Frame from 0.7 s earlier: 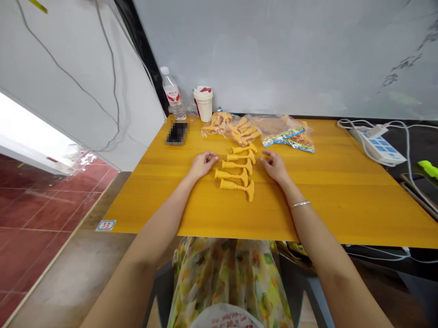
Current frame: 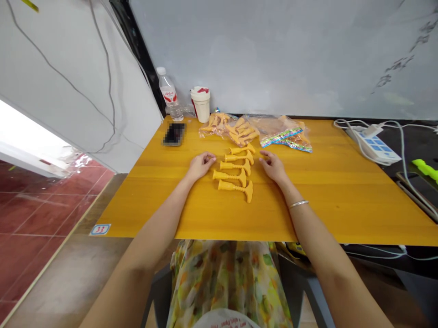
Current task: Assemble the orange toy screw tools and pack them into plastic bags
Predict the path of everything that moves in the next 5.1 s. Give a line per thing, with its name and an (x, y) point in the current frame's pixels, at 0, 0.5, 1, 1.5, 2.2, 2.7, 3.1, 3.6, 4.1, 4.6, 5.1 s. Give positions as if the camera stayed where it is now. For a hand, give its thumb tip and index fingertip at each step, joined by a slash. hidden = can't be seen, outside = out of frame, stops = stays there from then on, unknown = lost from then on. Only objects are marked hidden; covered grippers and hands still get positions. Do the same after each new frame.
clear plastic bag with colorful header: (273, 128) (275, 131) (327, 188) (310, 200) (296, 192) (295, 186) (280, 182) (275, 182) (267, 183) (250, 189) (249, 196)
orange toy hammer: (236, 189) (236, 189) (236, 189) (236, 189) (236, 189) (236, 189) (231, 186) (226, 202) (216, 207) (246, 226) (252, 203)
left hand: (215, 158)/(214, 159) (215, 157)/(214, 157) (215, 158)/(215, 158) (215, 159)/(215, 159) (214, 158)/(214, 158) (211, 151)/(211, 149) (254, 206)/(257, 191) (229, 224)/(228, 208) (214, 233)/(216, 227) (244, 260)/(245, 249) (243, 239)/(244, 237)
right hand: (259, 158)/(260, 152) (277, 142)/(273, 140) (352, 174)/(347, 169) (308, 206)/(304, 186) (289, 213)/(283, 195) (301, 218)/(294, 204) (285, 210)/(284, 188) (273, 203)/(268, 191) (282, 212)/(275, 204) (267, 210)/(257, 202) (243, 229)/(233, 222)

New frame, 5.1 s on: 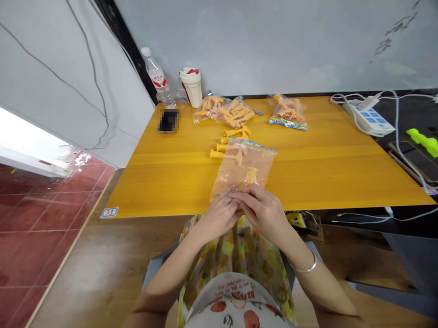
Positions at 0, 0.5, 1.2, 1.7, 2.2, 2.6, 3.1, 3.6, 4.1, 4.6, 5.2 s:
clear plastic bag with colorful header: (244, 169) (257, 166) (270, 173) (269, 172) (276, 176) (277, 181) (276, 180) (255, 194) (215, 186) (223, 185) (204, 184)
orange toy hammer: (249, 181) (267, 176) (276, 177) (274, 174) (274, 174) (274, 175) (266, 171) (245, 190) (206, 192) (211, 192) (193, 195)
left hand: (242, 211)/(242, 211) (251, 196)/(262, 190) (267, 183)/(269, 178) (262, 184)/(263, 179) (269, 185)/(267, 184) (268, 188)/(268, 188) (260, 204)/(270, 195) (240, 224)/(243, 229) (213, 210)/(211, 205) (188, 181)/(186, 174) (174, 171)/(169, 163)
right hand: (240, 200)/(230, 195) (248, 194)/(237, 189) (261, 196)/(253, 188) (273, 201)/(267, 193) (270, 204)/(266, 202) (279, 212)/(277, 215) (293, 209)/(289, 213) (267, 218)/(267, 226) (249, 181)/(248, 184) (240, 186)/(239, 189) (219, 192)/(216, 194)

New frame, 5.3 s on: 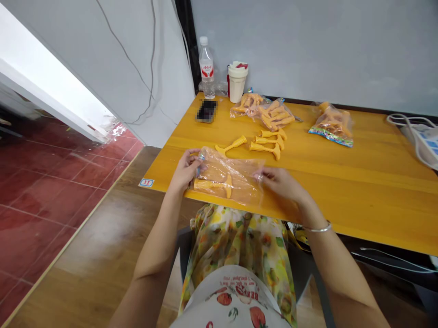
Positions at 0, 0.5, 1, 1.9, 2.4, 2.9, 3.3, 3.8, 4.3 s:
clear plastic bag with colorful header: (229, 177) (223, 175) (224, 174) (254, 182) (253, 182) (252, 183) (253, 180) (258, 179) (254, 180)
orange toy hammer: (214, 186) (210, 186) (210, 186) (243, 192) (238, 194) (239, 193) (242, 190) (247, 190) (246, 191)
orange toy hammer: (231, 147) (226, 144) (234, 141) (264, 171) (249, 182) (243, 184) (242, 177) (248, 177) (247, 177)
left hand: (204, 160)/(200, 152) (197, 160)/(192, 153) (198, 160)/(194, 153) (236, 164)/(232, 159) (233, 162)/(227, 159) (234, 163)/(229, 156) (230, 158)/(226, 157) (229, 167)/(224, 156) (222, 163)/(218, 165)
right hand: (255, 175)/(251, 179) (223, 153)/(213, 143) (234, 149)/(227, 141) (281, 170)/(283, 164) (269, 182)/(267, 171) (258, 180)/(251, 173) (260, 177)/(254, 165) (269, 177)/(263, 169) (268, 177)/(262, 176)

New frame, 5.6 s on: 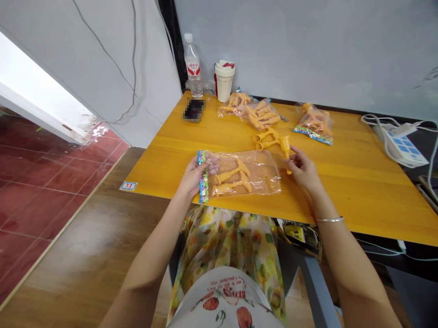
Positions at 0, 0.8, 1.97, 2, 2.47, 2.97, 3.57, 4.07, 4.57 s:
orange toy hammer: (231, 174) (229, 175) (225, 178) (225, 178) (224, 179) (225, 178) stops
orange toy hammer: (286, 153) (250, 171) (229, 167) (228, 167) (230, 169) (231, 167) (231, 164) stops
orange toy hammer: (270, 143) (270, 143) (270, 143) (270, 143) (270, 143) (270, 143) (270, 143) (270, 142) (291, 150)
left hand: (213, 161)/(209, 158) (213, 162)/(209, 158) (221, 167)/(213, 157) (221, 166)/(213, 157) (223, 167)/(214, 159) (221, 167)/(213, 156) stops
right hand: (285, 160)/(286, 148) (254, 176)/(247, 169) (237, 169)/(231, 161) (237, 169)/(232, 161) (241, 172)/(242, 161) unknown

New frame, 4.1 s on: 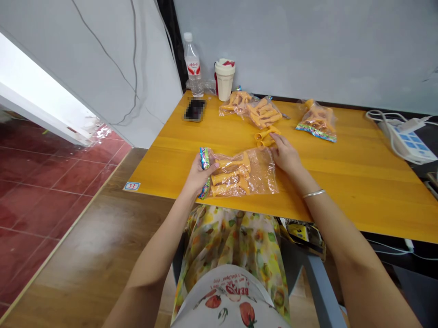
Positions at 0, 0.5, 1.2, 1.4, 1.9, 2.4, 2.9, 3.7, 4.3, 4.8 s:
orange toy hammer: (271, 140) (293, 147) (259, 163) (251, 162) (237, 168) (235, 165) (238, 163) (236, 163) (235, 164) hidden
orange toy hammer: (268, 132) (268, 132) (268, 132) (268, 132) (268, 132) (268, 132) (268, 133) (289, 171) (266, 184) (246, 186)
right hand: (270, 148)/(268, 137) (293, 144)/(297, 135) (270, 163)/(276, 158) (262, 163)/(270, 159) (246, 169)/(255, 164) (253, 167)/(256, 164) (264, 143)/(258, 133) (304, 170)/(306, 164) (280, 185)/(286, 176) (261, 194)/(268, 186)

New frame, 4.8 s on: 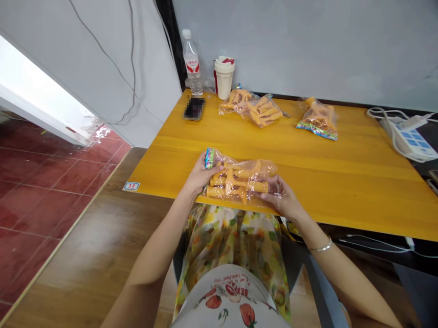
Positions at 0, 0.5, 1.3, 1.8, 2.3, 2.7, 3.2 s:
clear plastic bag with colorful header: (242, 179) (236, 181) (244, 181) (251, 171) (253, 169) stops
orange toy hammer: (246, 185) (232, 191) hidden hidden hidden hidden hidden
left hand: (226, 166)/(216, 155) (219, 157)/(216, 154) (251, 215)/(257, 189) (266, 210)/(265, 190) (232, 215)/(239, 195) (235, 211)/(238, 202) (231, 182)/(229, 188)
right hand: (262, 194)/(269, 185) (243, 207)/(252, 193) (266, 174)/(267, 184) (249, 176)/(250, 177) (287, 198)/(277, 187) (279, 198)/(273, 195) (274, 186)/(273, 188)

